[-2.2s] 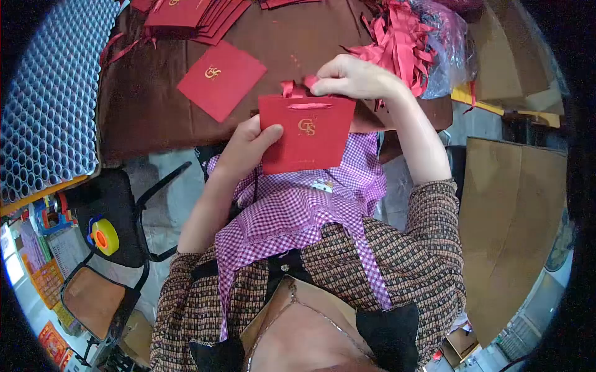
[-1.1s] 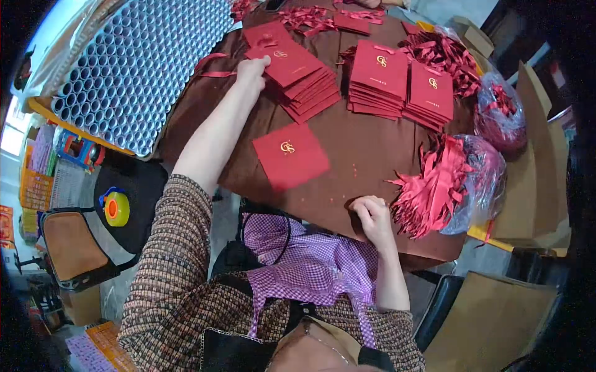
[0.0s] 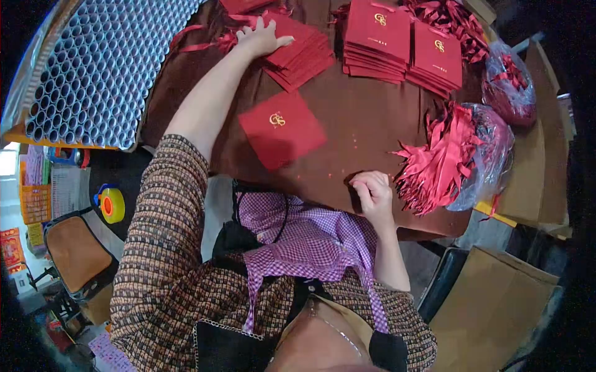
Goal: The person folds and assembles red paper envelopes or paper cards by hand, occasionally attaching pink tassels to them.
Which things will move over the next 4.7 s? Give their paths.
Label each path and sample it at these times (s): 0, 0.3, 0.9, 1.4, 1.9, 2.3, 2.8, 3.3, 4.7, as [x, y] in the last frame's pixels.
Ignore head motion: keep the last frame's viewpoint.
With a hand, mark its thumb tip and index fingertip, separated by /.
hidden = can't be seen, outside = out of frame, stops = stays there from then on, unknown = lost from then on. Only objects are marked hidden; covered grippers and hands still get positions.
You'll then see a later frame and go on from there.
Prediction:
red paper bag with gold logo: [289, 39] [281, 40] [270, 26] stops
red paper bag with gold logo: [282, 128] [282, 128] [286, 131] [295, 145] [317, 163] stops
red satin ribbon: hidden hidden hidden hidden hidden hidden [447, 206] [451, 203] [530, 188]
left hand: [294, 41]/[272, 19] [281, 28]/[272, 9] [278, 116]/[265, 97] [279, 119]/[271, 117] [294, 141]/[293, 140] stops
right hand: [358, 183]/[357, 183] [361, 184]/[358, 183] [440, 189]/[443, 183] [445, 215]/[447, 210] [434, 210]/[440, 202] [429, 212]/[437, 203] [457, 217]/[455, 210] [459, 221]/[468, 201] [542, 207]/[547, 203]

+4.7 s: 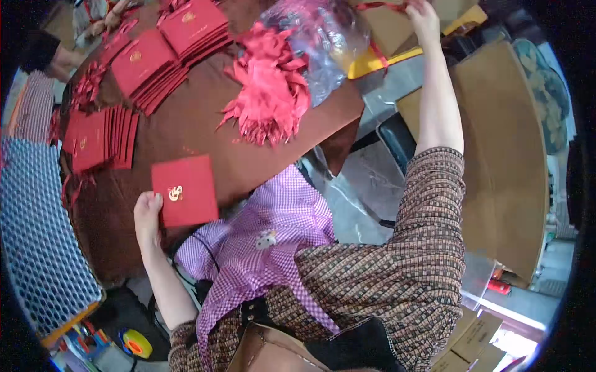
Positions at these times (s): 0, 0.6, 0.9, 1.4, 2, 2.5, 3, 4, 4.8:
red satin ribbon: [382, 7] [361, 36] stops
left hand: [158, 194]/[159, 195] [159, 194]/[160, 195] [160, 194]/[159, 190] [161, 195]/[156, 188] [165, 192]/[158, 183] [165, 188]/[158, 182] [162, 187]/[156, 181] [162, 190]/[157, 178] [168, 190]/[163, 178]
right hand: [408, 4]/outside [296, 105]/[286, 104] [303, 113]/[292, 110] [295, 104]/[292, 97] [179, 179]/[174, 173] [182, 178]/[179, 175] unknown

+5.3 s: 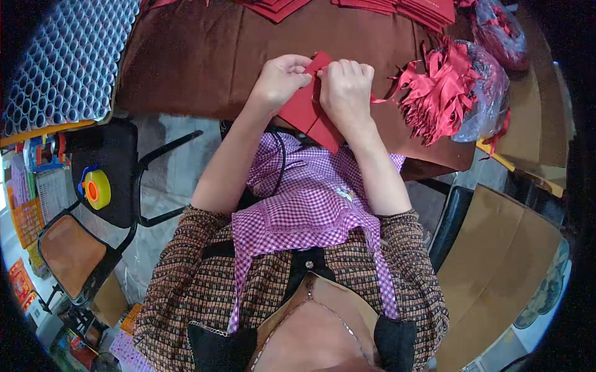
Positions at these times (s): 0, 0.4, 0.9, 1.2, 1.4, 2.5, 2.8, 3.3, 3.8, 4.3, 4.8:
red paper bag with gold logo: [319, 102] [318, 103] [325, 105] [326, 109] [328, 114] [327, 114] [325, 113] [322, 112] [311, 110] [297, 104] [299, 104]
red satin ribbon: [377, 100] [375, 100] [333, 80] [343, 94] [344, 95] [351, 82] [353, 81] [350, 86] [323, 78] [312, 71] [300, 65]
left hand: [311, 78]/[311, 63] [313, 80]/[314, 65] [315, 79]/[314, 63] [310, 75]/[316, 67] [312, 83]/[321, 79] [300, 95]/[292, 87] [295, 73]/[293, 61] [295, 67]/[287, 63] [291, 54]/[282, 52] [285, 48]/[277, 46] [266, 37]/[264, 31]
right hand: [322, 73]/[330, 75] [321, 73]/[328, 76] [339, 63]/[333, 50] [338, 66]/[328, 59] [336, 72]/[330, 67] [371, 51]/[372, 46] [384, 52]/[399, 62] [367, 55]/[371, 42] [326, 87]/[323, 82] [316, 103]/[309, 99] [310, 112]/[299, 106]

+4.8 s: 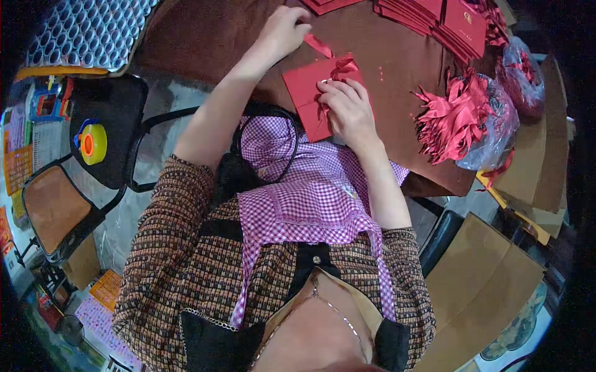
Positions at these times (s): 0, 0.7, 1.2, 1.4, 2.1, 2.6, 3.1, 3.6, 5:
red paper bag with gold logo: [325, 97] [326, 97] [326, 98] [352, 77] [368, 80] stops
red satin ribbon: [333, 60] [336, 61] [338, 62] [374, 63] [365, 59] stops
left hand: [306, 25]/[305, 20] [295, 66]/[301, 65] [294, 79]/[299, 72] [318, 69]/[322, 60] [331, 74]/[336, 63] [333, 75]/[338, 65] [334, 75]/[338, 65] [335, 74]/[338, 66] [331, 77]/[334, 68]

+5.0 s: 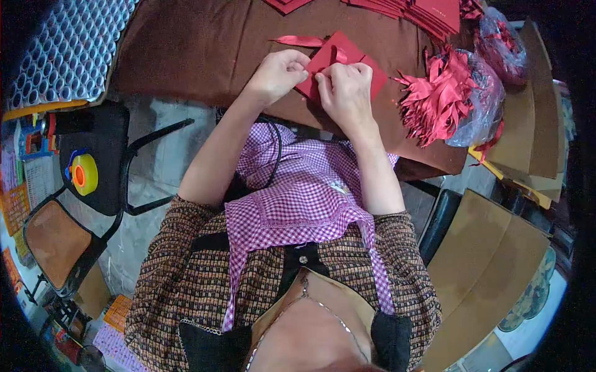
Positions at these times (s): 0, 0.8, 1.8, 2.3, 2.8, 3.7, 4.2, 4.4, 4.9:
red paper bag with gold logo: [341, 73] [340, 72] [344, 71] [344, 75] [348, 97] [346, 120] [337, 123] [336, 100] [336, 108]
red satin ribbon: [336, 52] [334, 52] [339, 52] [337, 56] [318, 52] [341, 110] [318, 76] [344, 68] [347, 74]
left hand: [306, 74]/[308, 65] [308, 74]/[311, 65] [311, 73]/[314, 62] [311, 77]/[314, 67] [315, 80]/[319, 73] [320, 97]/[317, 93] [261, 39]/[265, 37] [294, 73]/[302, 66] [312, 89]/[327, 84]
right hand: [320, 76]/[328, 76] [317, 76]/[324, 78] [324, 76]/[332, 80] [320, 80]/[325, 84] [343, 72]/[333, 59] [350, 101]/[346, 94] [354, 104]/[347, 97] [355, 86]/[351, 77] [368, 70]/[361, 76]

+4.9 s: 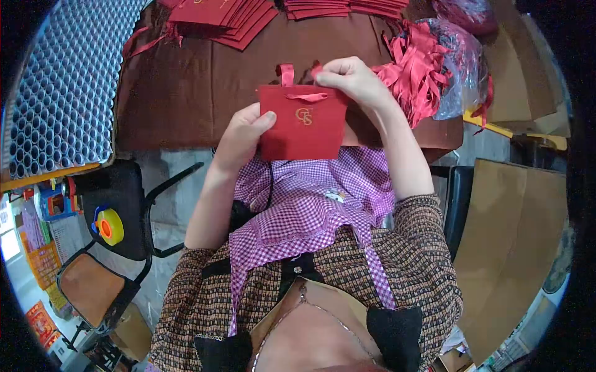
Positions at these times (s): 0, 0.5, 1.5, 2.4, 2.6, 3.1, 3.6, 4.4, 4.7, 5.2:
red paper bag with gold logo: [302, 122] [258, 99] [282, 92] [286, 99] [285, 102] [286, 104] [290, 107] [300, 123] [301, 126] [296, 137]
red satin ribbon: [303, 87] [254, 61] [235, 70] [229, 78] [234, 77] [241, 76] [242, 80] [255, 85] [257, 84] [269, 84]
red satin ribbon: hidden hidden hidden [364, 54] [340, 66] [341, 67] [343, 67] [352, 60] [352, 59] [305, 103]
left hand: [272, 112]/[286, 103] [233, 89]/[236, 72] [255, 83]/[256, 76] [261, 85]/[262, 72] [265, 86]/[265, 73] [270, 87]/[266, 73] [278, 91]/[272, 75] [280, 98]/[287, 90] [282, 101]/[288, 92] [275, 101]/[278, 99]
right hand: [318, 77]/[318, 85] [306, 132]/[292, 86] [372, 66]/[370, 60] [307, 54]/[299, 52] [285, 77]/[282, 70] [285, 78]/[285, 73] [287, 81]/[290, 78] [297, 86]/[288, 81] [297, 88]/[292, 84] [300, 101]/[300, 97]

